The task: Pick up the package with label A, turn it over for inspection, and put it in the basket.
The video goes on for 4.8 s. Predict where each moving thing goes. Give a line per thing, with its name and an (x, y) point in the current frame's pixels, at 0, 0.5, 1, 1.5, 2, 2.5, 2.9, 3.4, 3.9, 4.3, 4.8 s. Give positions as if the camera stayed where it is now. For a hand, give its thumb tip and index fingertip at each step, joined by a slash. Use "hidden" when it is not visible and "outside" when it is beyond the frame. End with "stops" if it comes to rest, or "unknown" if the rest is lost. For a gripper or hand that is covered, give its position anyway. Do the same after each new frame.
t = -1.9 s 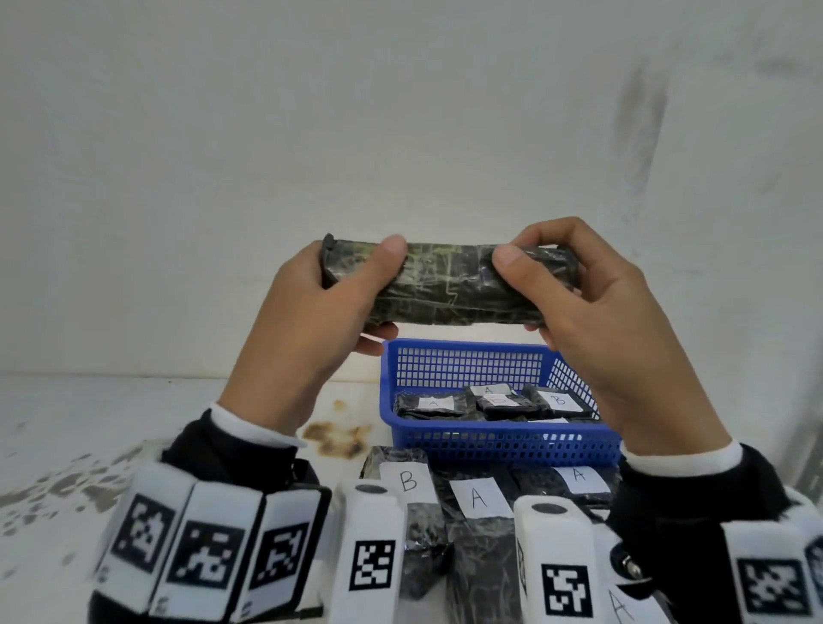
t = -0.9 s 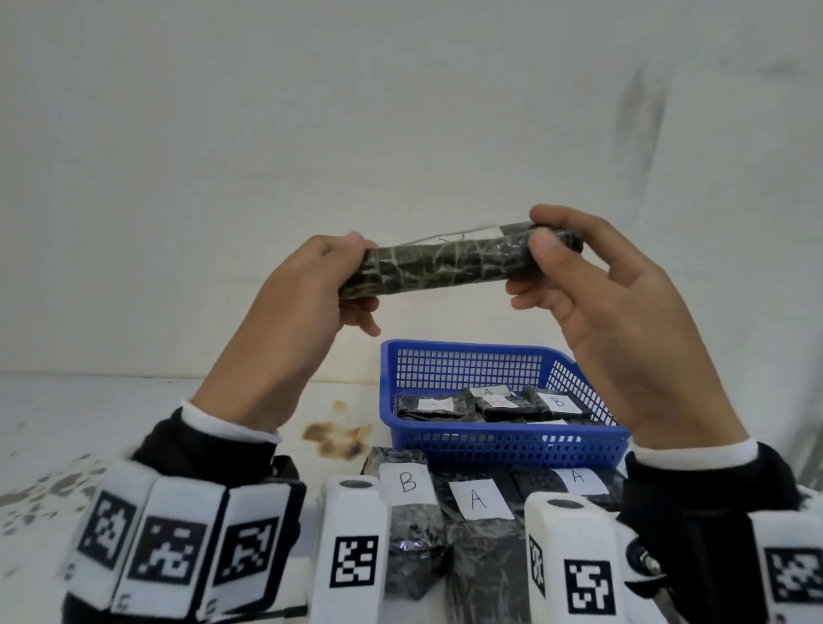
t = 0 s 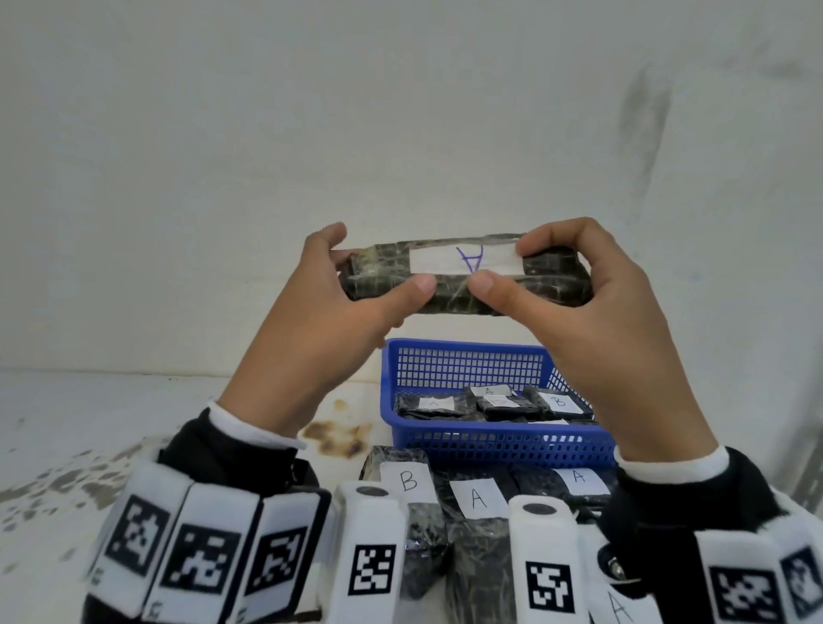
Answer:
dark wrapped package with label A: (465, 273) (446, 266) (451, 280) (450, 290) (440, 320) (434, 338) (444, 315) (442, 303) (441, 263) (443, 245) (449, 275)
left hand: (433, 268)/(362, 218) (365, 247)/(372, 242) (414, 247)/(377, 237) (453, 264)/(388, 248) (424, 277)/(384, 228) (431, 280)/(435, 231) (447, 249)/(457, 219) (434, 236)/(446, 240) (437, 274)/(406, 243) (432, 268)/(434, 243) (439, 256)/(443, 241)
right hand: (477, 274)/(517, 245) (522, 249)/(512, 222) (497, 266)/(516, 259) (455, 297)/(512, 275) (448, 311)/(451, 260) (443, 298)/(435, 262) (484, 259)/(453, 248) (476, 265)/(451, 259) (456, 297)/(454, 250) (463, 297)/(478, 216) (464, 281)/(451, 248)

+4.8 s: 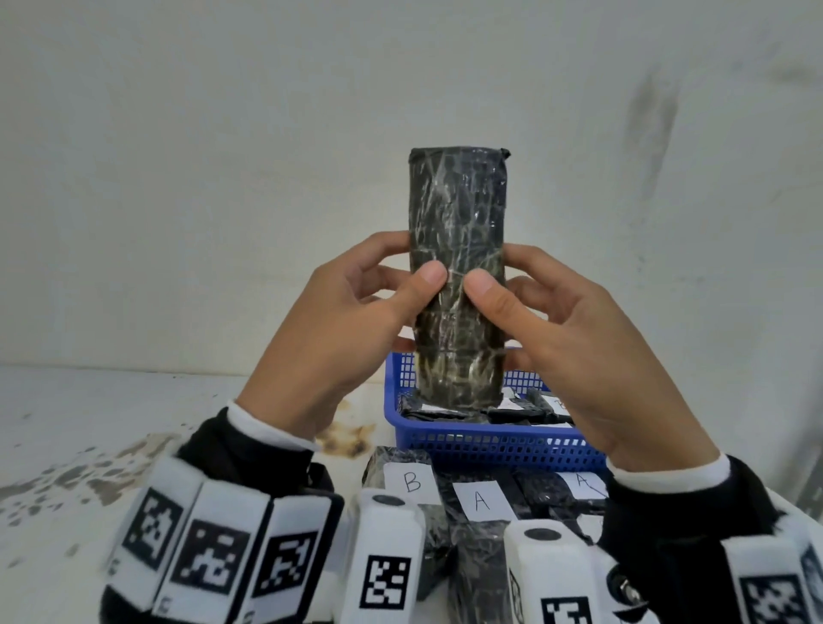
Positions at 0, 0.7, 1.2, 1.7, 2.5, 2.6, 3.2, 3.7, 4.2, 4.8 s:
dark wrapped package with label A: (458, 277) (458, 322) (467, 337) (462, 303) (446, 260) (457, 268) (451, 305) (453, 349) (447, 338) (459, 342)
left hand: (447, 258)/(452, 243) (449, 259)/(454, 257) (461, 262)/(467, 253) (451, 259)/(464, 279) (442, 284)/(433, 246) (444, 276)/(438, 251) (441, 269)/(439, 265) (460, 277)/(460, 310) (453, 268)/(473, 262) (503, 290)/(489, 237)
right hand: (473, 282)/(460, 249) (480, 277)/(464, 279) (483, 277)/(481, 238) (483, 270)/(464, 261) (451, 309)/(487, 214) (450, 308)/(466, 233) (453, 283)/(443, 272) (448, 298)/(443, 308) (462, 277)/(446, 256) (517, 255)/(495, 277)

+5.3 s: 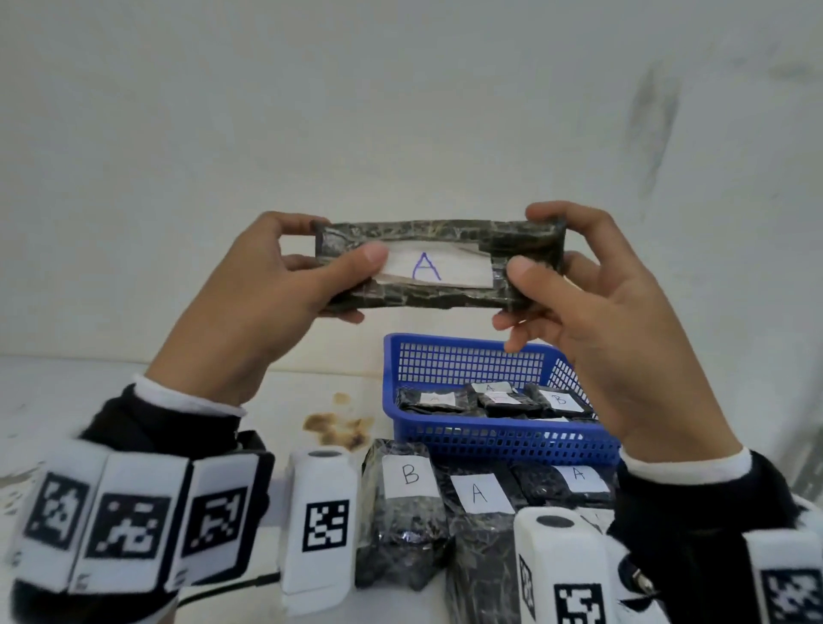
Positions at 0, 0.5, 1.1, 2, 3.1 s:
dark wrapped package with label A: (438, 264) (441, 276) (488, 280) (438, 354) (438, 369)
left hand: (385, 250)/(346, 226) (433, 265)/(385, 238) (401, 248)/(350, 232) (398, 353)/(391, 344) (398, 356)/(389, 344)
right hand: (512, 262)/(520, 211) (470, 298)/(508, 243) (534, 279)/(544, 260) (477, 352)/(471, 347) (490, 353)/(486, 355)

